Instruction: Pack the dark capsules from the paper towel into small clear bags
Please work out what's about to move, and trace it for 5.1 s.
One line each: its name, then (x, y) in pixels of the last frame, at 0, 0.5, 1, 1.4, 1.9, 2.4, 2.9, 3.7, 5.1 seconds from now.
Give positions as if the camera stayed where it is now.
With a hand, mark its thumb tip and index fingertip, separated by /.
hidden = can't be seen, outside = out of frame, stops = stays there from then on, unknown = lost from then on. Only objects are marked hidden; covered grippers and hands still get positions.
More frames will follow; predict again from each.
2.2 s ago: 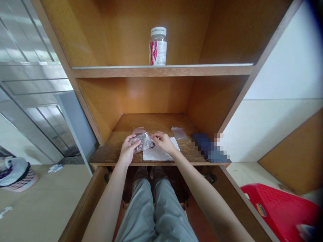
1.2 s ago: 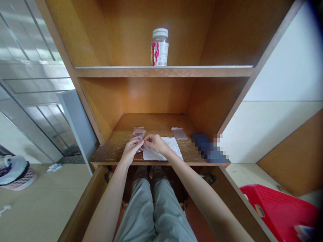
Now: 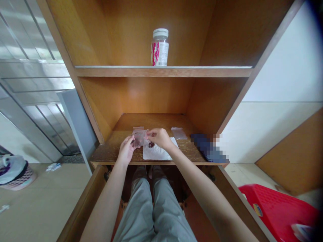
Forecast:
left hand: (135, 137)/(135, 138) (143, 146)/(142, 135) (144, 147)/(143, 134) (144, 147)/(141, 133) (141, 144)/(139, 134) (143, 144)/(141, 135) (148, 144)/(145, 136) (148, 143)/(144, 135) (142, 141)/(143, 138)
right hand: (147, 137)/(146, 136) (148, 136)/(146, 137) (147, 142)/(143, 139) (147, 141)/(145, 144) (158, 131)/(156, 130) (158, 132)/(154, 131) stops

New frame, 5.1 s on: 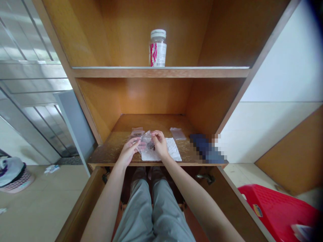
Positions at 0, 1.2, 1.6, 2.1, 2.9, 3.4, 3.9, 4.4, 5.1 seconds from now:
small clear zip bag: (145, 141) (144, 149) (144, 149) (145, 147) (144, 152) (143, 154) (142, 153) (142, 149) (160, 128)
left hand: (141, 142)/(142, 139) (140, 143)/(140, 141) (140, 142)/(141, 141) (139, 143)/(141, 141) (140, 143)/(140, 143) (142, 144)/(141, 143) (141, 143)/(141, 142) (139, 141)/(140, 140) (145, 151)/(147, 146)

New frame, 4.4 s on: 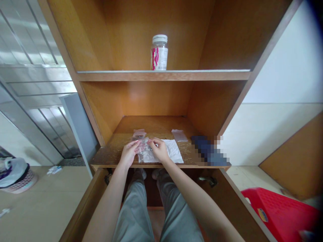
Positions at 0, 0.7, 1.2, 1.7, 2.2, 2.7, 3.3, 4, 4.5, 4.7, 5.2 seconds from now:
small clear zip bag: (145, 151) (162, 130) (177, 131) (177, 132) (176, 133) (176, 133) (176, 133) (179, 134) stops
left hand: (141, 142)/(142, 141) (147, 152)/(149, 148) (146, 153)/(149, 151) (145, 153)/(149, 152) (145, 153)/(149, 152) (145, 153)/(149, 152) (146, 153)/(149, 152) (145, 153)/(149, 152) (136, 139)/(138, 136) (135, 133)/(134, 133) (142, 132)/(137, 131)
right hand: (150, 141)/(149, 146) (167, 133)/(167, 129) (179, 126)/(180, 124) unknown

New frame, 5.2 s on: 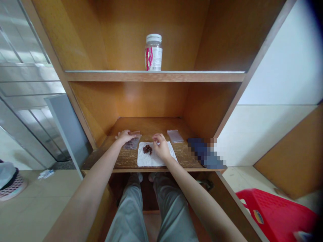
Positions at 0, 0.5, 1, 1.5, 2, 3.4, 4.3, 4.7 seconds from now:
small clear zip bag: (132, 141) (134, 135) (134, 144) (134, 151) (133, 153) (135, 147) (136, 147) (135, 142)
left hand: (137, 135)/(132, 133) (135, 127)/(135, 124) (129, 138)/(132, 136) (132, 145)/(135, 149) (135, 146)/(138, 149) (137, 147)/(139, 148) (138, 147)/(138, 149) (128, 141)/(131, 142)
right hand: (156, 142)/(152, 140) (157, 142)/(152, 139) (157, 141)/(152, 138) (146, 146)/(142, 149) (142, 147)/(141, 151) (141, 145)/(141, 148) (142, 144)/(139, 147) unknown

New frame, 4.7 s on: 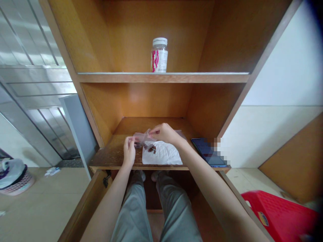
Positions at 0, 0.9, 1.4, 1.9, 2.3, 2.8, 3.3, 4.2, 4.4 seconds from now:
small clear zip bag: (142, 139) (140, 141) (144, 144) (146, 142) (141, 140) (145, 141) (145, 150) (145, 153) (144, 153)
left hand: (134, 139)/(136, 140) (142, 145)/(139, 136) (145, 148)/(144, 139) (149, 148)/(148, 138) (145, 146)/(142, 136) (146, 148)/(143, 138) (144, 146)/(146, 145) (142, 144)/(142, 145) (142, 145)/(142, 145)

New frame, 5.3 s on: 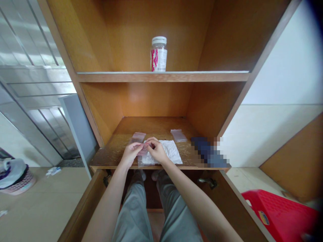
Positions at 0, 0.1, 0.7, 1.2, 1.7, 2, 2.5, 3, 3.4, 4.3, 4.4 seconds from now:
small clear zip bag: (145, 154) (146, 154) (147, 151) (145, 148) (164, 128) (176, 130) (177, 134) stops
left hand: (144, 146)/(145, 146) (144, 146)/(145, 146) (142, 146)/(142, 145) (138, 141)/(140, 141) (145, 145)/(146, 147) stops
right hand: (147, 145)/(145, 146) (147, 144)/(145, 146) (149, 141)/(146, 143) (150, 141)/(148, 144) (168, 131)/(166, 131) (175, 127)/(175, 125) (178, 133)/(179, 128) (174, 137)/(176, 129) (174, 136)/(175, 129) unknown

